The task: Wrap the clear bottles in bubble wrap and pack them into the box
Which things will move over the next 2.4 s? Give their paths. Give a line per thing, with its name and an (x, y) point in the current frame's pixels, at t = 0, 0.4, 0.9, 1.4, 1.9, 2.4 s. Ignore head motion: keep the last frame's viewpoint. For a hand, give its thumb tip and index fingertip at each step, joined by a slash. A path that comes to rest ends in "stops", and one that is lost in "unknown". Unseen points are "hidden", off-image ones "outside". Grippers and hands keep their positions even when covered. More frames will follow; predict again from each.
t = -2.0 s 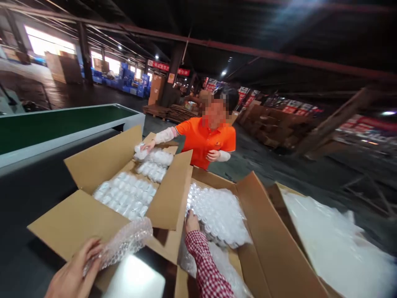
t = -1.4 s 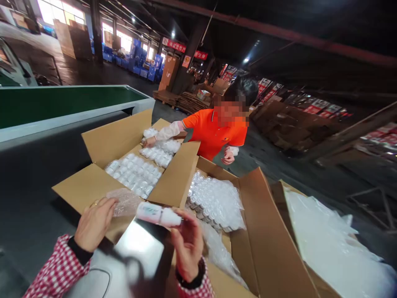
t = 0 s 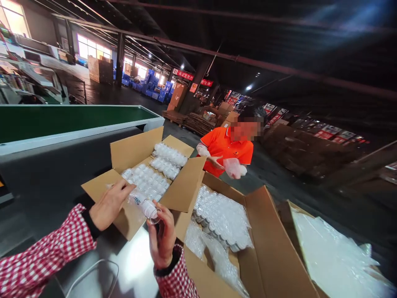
bubble wrap pouch: (133, 209) (135, 209) (139, 216) (146, 222) (158, 212) (153, 204)
clear bottle with white label: (143, 205) (143, 207) (148, 208) (148, 217) (157, 214) (148, 212)
left hand: (125, 193)/(138, 189) (133, 190)/(141, 190) (141, 192)/(146, 193) (155, 203)/(159, 205) (159, 191)/(159, 195) (149, 197)/(150, 180)
right hand: (152, 224)/(157, 213) (150, 223)/(152, 212) (153, 222)/(160, 211) (151, 216)/(146, 210) (167, 217)/(171, 201) (157, 214)/(151, 213)

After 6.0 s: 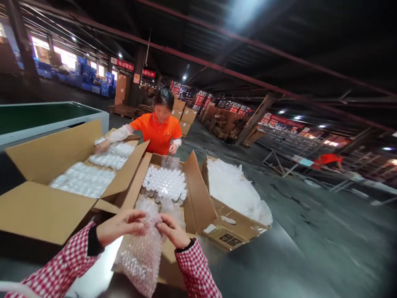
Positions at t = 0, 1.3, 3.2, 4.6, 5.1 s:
bubble wrap pouch: (141, 248) (121, 213) (123, 236) (110, 163) (117, 170)
left hand: (145, 224)/(150, 217) (119, 203)/(113, 209) (89, 239)/(89, 210) (113, 158)/(112, 157) (122, 166)/(121, 164)
right hand: (157, 223)/(153, 223) (171, 192)/(174, 191) (124, 251)/(117, 245) unknown

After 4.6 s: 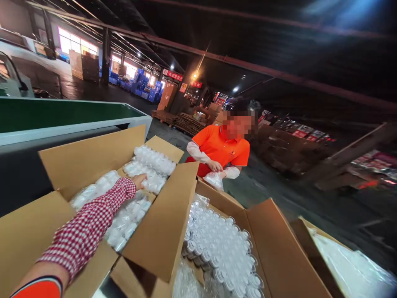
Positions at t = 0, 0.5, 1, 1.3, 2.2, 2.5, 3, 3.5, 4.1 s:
bubble wrap pouch: (143, 190) (147, 194) (148, 196) (148, 198) hidden hidden hidden hidden hidden
bubble wrap pouch: (186, 283) (186, 283) (186, 283) outside outside outside outside outside outside
clear bottle with white label: hidden hidden hidden hidden hidden hidden hidden (199, 260) outside
left hand: (149, 183)/(148, 180) (155, 190)/(154, 187) unknown

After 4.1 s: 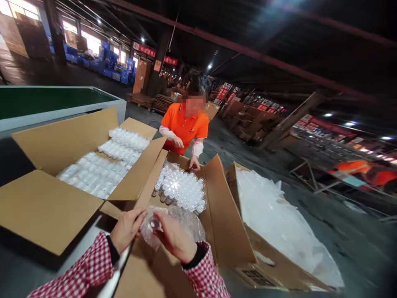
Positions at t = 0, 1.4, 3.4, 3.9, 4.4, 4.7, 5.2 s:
bubble wrap pouch: (153, 228) outside (107, 153) hidden hidden hidden hidden
clear bottle with white label: (155, 224) outside hidden hidden hidden hidden hidden
bubble wrap pouch: hidden hidden hidden (166, 210) (145, 239) (103, 274) (115, 252)
left hand: (147, 212)/(147, 222) outside/(81, 257) (112, 156)/(110, 154) unknown
right hand: (155, 231)/(150, 216) outside unknown

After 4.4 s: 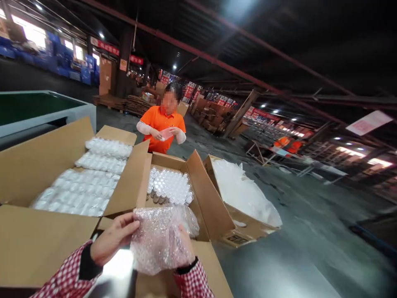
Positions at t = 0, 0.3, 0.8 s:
bubble wrap pouch: (158, 238) (132, 279) (134, 259)
left hand: (142, 222)/(145, 219) (151, 244)/(140, 250) (132, 242)/(124, 255)
right hand: (169, 224)/(165, 221) (160, 251)/(160, 238) (159, 195)/(158, 193)

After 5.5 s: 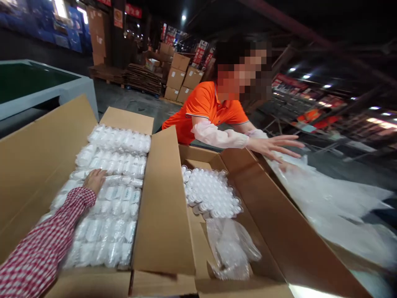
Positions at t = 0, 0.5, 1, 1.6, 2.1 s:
bubble wrap pouch: (230, 252) (230, 252) (230, 261) outside outside

